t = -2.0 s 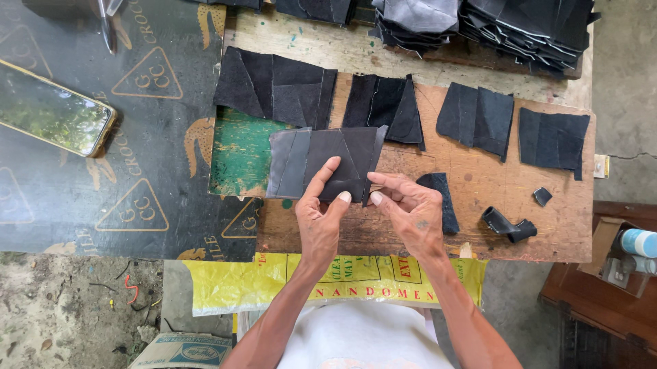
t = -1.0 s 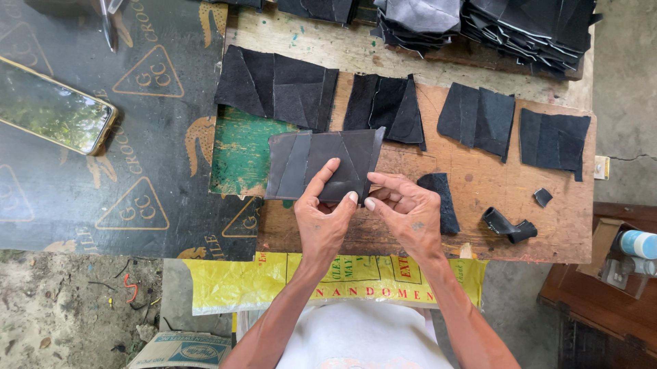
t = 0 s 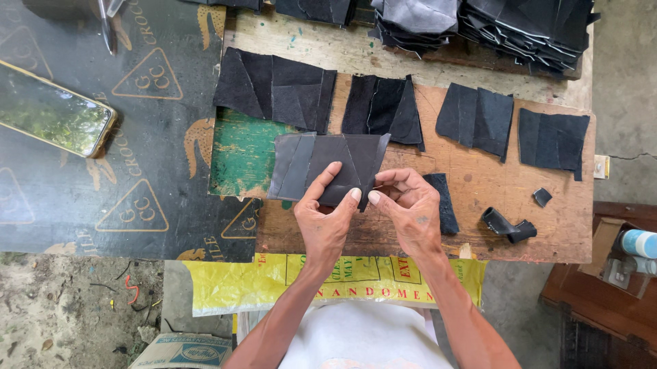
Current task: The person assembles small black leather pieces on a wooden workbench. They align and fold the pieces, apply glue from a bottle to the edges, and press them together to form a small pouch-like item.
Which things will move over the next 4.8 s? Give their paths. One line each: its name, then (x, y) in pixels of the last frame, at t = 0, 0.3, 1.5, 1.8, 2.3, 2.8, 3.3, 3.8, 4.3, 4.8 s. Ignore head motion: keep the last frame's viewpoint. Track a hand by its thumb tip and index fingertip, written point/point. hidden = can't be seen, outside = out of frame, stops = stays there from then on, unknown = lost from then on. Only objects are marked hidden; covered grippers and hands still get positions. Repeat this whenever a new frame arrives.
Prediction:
black patchwork leather panel: (327, 169) (323, 170) (320, 183) (318, 183) (317, 186) (315, 185) (324, 189) (366, 193) (364, 192) (385, 192)
small textured black leather piece: (442, 202) (442, 202) (442, 202) (442, 202) (442, 202) (442, 202) (442, 202) (456, 202) (308, 184) (313, 185)
left hand: (357, 192)/(340, 163) (357, 193)/(339, 165) (348, 204)/(353, 185) (350, 203)/(353, 186) (343, 205)/(351, 184) (343, 204)/(347, 185) (338, 177)/(336, 149) (311, 233)/(298, 236) (309, 198)/(297, 165) (307, 198)/(307, 170)
right hand: (373, 197)/(380, 178) (371, 197)/(384, 179) (373, 191)/(367, 184) (369, 190)/(368, 182) (368, 203)/(363, 188) (365, 199)/(359, 177) (434, 220)/(465, 191) (468, 224)/(472, 201) (375, 221)/(392, 171) (393, 227)/(389, 172)

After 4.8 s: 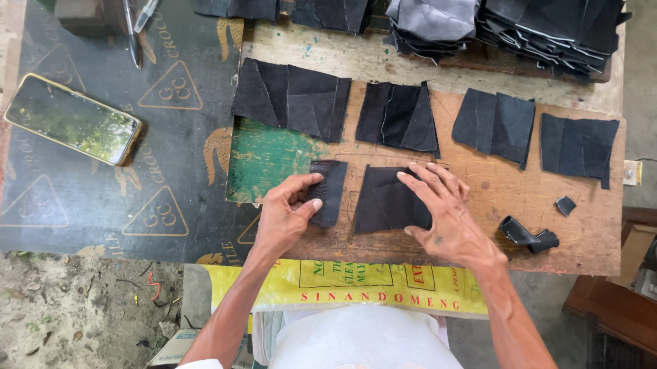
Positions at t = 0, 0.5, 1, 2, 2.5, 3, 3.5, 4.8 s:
small textured black leather piece: (326, 192) (343, 195) (346, 195) (303, 173) (329, 184) (308, 176) (330, 193) (341, 196)
left hand: (319, 204)/(320, 177) (337, 211)/(334, 180) (335, 210)/(335, 180) (316, 191)/(293, 159) (356, 218)/(322, 172) (330, 208)/(301, 172) (341, 222)/(331, 189) (347, 224)/(341, 187)
right hand: (406, 235)/(402, 179) (364, 222)/(372, 177) (364, 226)/(372, 175) (396, 232)/(398, 206) (392, 244)/(397, 233) (378, 219)/(374, 191) (377, 220)/(380, 191) (367, 227)/(379, 191)

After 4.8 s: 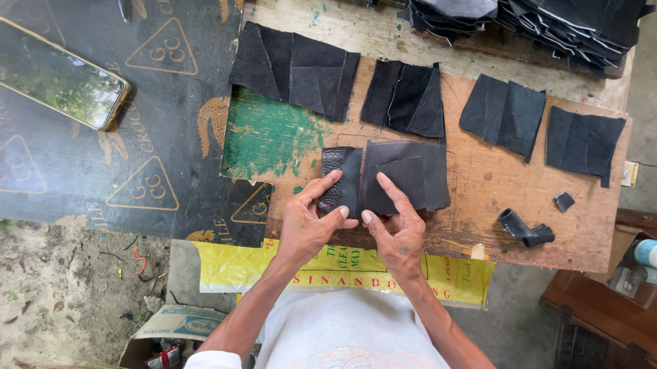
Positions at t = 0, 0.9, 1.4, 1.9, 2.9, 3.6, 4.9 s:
right hand: (365, 213)/(380, 177) (379, 208)/(381, 177) (380, 208)/(380, 175) (372, 210)/(381, 175) (365, 211)/(385, 175) stops

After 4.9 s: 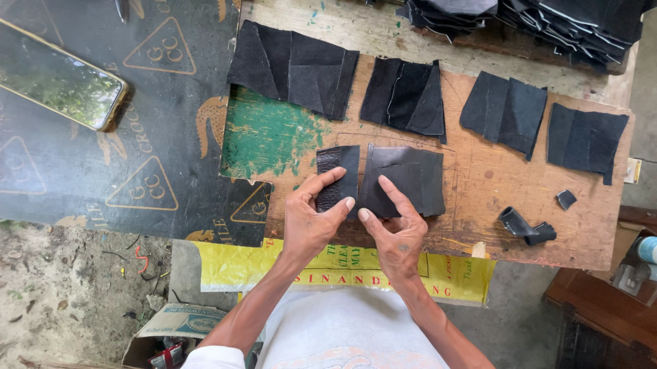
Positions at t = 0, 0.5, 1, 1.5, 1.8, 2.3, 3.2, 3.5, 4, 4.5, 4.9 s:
black patchwork leather panel: (402, 181) (402, 182) (400, 184) (403, 184) (399, 187) (387, 190) (384, 204) (384, 203) (379, 201) stops
small textured black leather piece: (338, 180) (338, 181) (337, 185) (339, 187) (336, 188) (335, 191) stops
right hand: (363, 213)/(380, 180) (361, 214)/(379, 182) (363, 213)/(381, 183) (361, 215)/(377, 184) (358, 217)/(379, 185) (379, 194)/(390, 137) (365, 197)/(368, 189) (363, 196)/(370, 190) (365, 194)/(361, 178) stops

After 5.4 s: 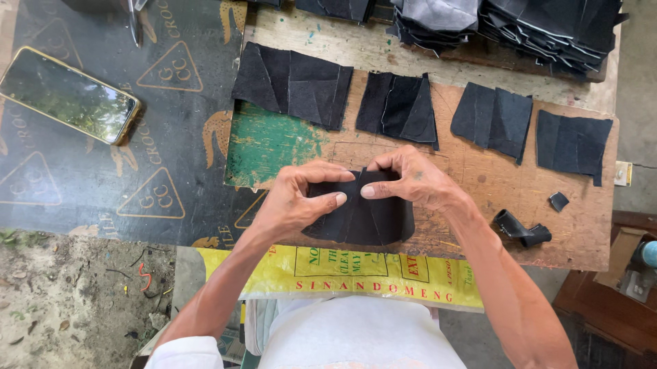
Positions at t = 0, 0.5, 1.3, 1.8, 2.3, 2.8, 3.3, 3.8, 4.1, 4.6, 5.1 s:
left hand: (344, 200)/(353, 174) (345, 193)/(343, 165) (346, 188)/(344, 165) (347, 181)/(343, 168) (345, 178)/(340, 164) (345, 179)/(339, 162) (344, 177)/(338, 163) (344, 178)/(338, 167) (348, 181)/(341, 169) (348, 188)/(338, 158) (348, 182)/(339, 162)
right hand: (365, 196)/(367, 188) (362, 189)/(359, 180) (359, 189)/(358, 179) (358, 187)/(357, 178) (360, 183)/(360, 176) (358, 184)/(358, 177) (357, 183)/(356, 177) (355, 186)/(355, 178) (355, 189)/(358, 183) (363, 186)/(362, 180) (366, 184)/(361, 175)

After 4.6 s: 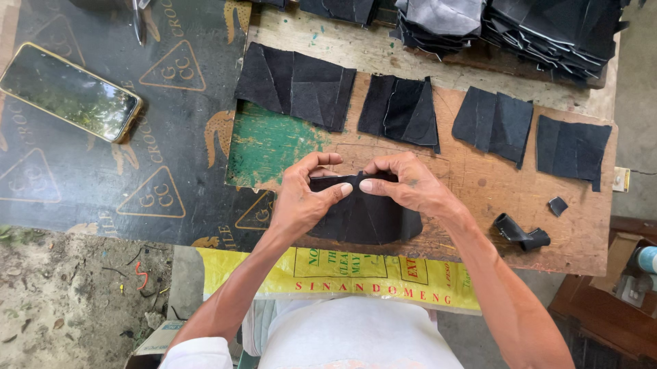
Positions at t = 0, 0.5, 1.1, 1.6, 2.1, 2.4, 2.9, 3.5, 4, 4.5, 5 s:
black patchwork leather panel: (383, 210) (383, 210) (383, 210) (383, 171) (379, 172) (376, 191) stops
small textured black leather piece: (332, 208) (331, 207) (335, 208) (328, 191) (318, 188) (321, 190) (313, 193) stops
curled black leather scrap: (507, 228) (507, 228) (507, 228) (507, 228) (507, 228) (507, 228) (507, 228) (507, 229) (486, 221) (477, 221) (462, 221)
left hand: (349, 190)/(339, 160) (349, 184)/(340, 164) (359, 185)/(345, 164) (325, 186)/(323, 160) (303, 192)/(292, 161) (308, 191)/(301, 169) (269, 180)/(274, 163) (270, 192)/(272, 180) (252, 189)/(252, 174) (247, 190)/(239, 169) (239, 187)/(229, 167)
right hand: (363, 188)/(363, 182) (367, 186)/(362, 177) (370, 183)/(371, 173) (356, 203)/(338, 171) (352, 195)/(331, 159) (430, 195)/(442, 162) (492, 237)/(497, 223) (508, 243)/(525, 227) (490, 231)/(501, 221) (480, 234)/(499, 222) (498, 248)/(510, 235)

